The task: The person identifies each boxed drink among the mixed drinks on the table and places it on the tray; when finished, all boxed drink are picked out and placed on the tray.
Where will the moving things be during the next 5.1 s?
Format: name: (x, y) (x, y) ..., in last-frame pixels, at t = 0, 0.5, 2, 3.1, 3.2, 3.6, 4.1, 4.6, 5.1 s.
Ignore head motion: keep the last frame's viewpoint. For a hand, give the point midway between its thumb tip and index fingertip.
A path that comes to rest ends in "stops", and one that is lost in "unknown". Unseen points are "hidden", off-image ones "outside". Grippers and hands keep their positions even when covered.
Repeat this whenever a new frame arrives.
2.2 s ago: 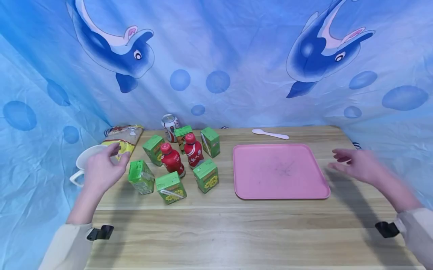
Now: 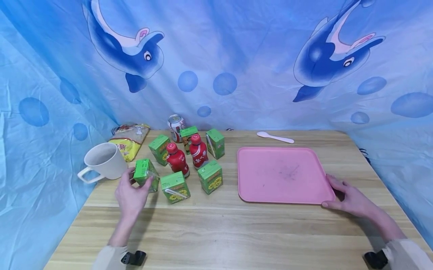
bright green grape juice box: (147, 175) (146, 175) (135, 166) (152, 131) (156, 130) (174, 125) (200, 123) (222, 125) (240, 132)
left hand: (137, 175) (135, 174) (120, 164) (134, 125) (140, 122) (159, 116) (187, 113) (212, 115) (232, 122)

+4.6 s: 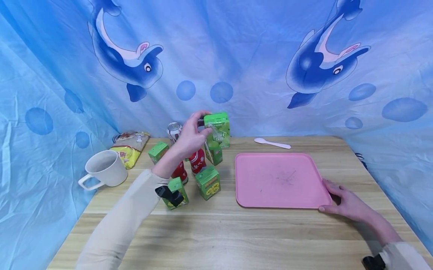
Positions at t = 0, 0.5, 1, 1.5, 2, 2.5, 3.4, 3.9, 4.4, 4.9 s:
bright green grape juice box: (217, 130) (235, 137) (244, 141) (249, 142) (253, 148) (255, 150) stops
left hand: (208, 122) (227, 128) (238, 133) (244, 135) (248, 141) (249, 145) (248, 146) (248, 146) (248, 144) (250, 130)

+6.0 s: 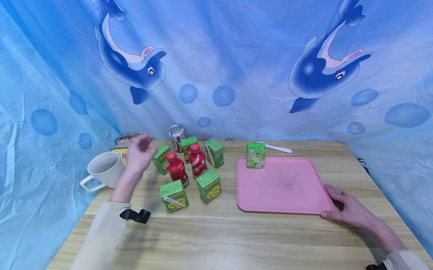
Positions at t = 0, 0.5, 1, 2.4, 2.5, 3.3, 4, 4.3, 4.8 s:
green chrysanthemum tea box: (162, 159) (162, 159) (161, 158) (161, 158) (161, 158) (161, 158) (160, 155) (159, 151) (157, 144)
left hand: (147, 142) (146, 151) (149, 155) unknown

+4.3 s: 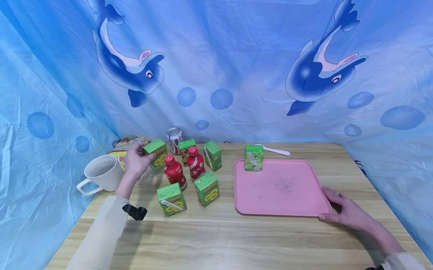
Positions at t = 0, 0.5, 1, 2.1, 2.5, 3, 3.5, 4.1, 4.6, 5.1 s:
green chrysanthemum tea box: (156, 154) (155, 147) (156, 140) (174, 127) (186, 124) (205, 122) (229, 124) (258, 127) (281, 133) (287, 139)
left hand: (145, 149) (143, 141) (145, 133) (161, 118) (175, 114) (196, 113) (220, 113) (251, 116) (275, 123) (282, 131)

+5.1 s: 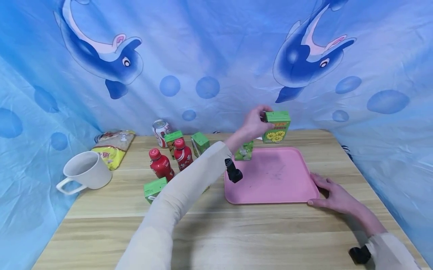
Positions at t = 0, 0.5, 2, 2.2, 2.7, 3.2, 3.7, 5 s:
green chrysanthemum tea box: (276, 127) (279, 134) (281, 146) stops
left hand: (271, 119) (275, 128) (275, 139) (275, 139) (275, 139) (275, 140) (294, 126) (142, 185)

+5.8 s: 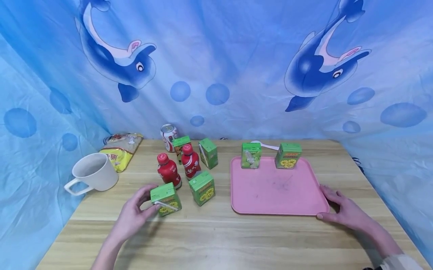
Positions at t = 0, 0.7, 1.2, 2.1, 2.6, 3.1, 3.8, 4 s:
green chrysanthemum tea box with straw: (166, 200) (166, 200) (164, 201) (157, 193) (161, 185) (180, 175) (216, 161) (226, 159)
left hand: (153, 199) (153, 199) (151, 200) (140, 191) (144, 181) (165, 171) (204, 156) (216, 154)

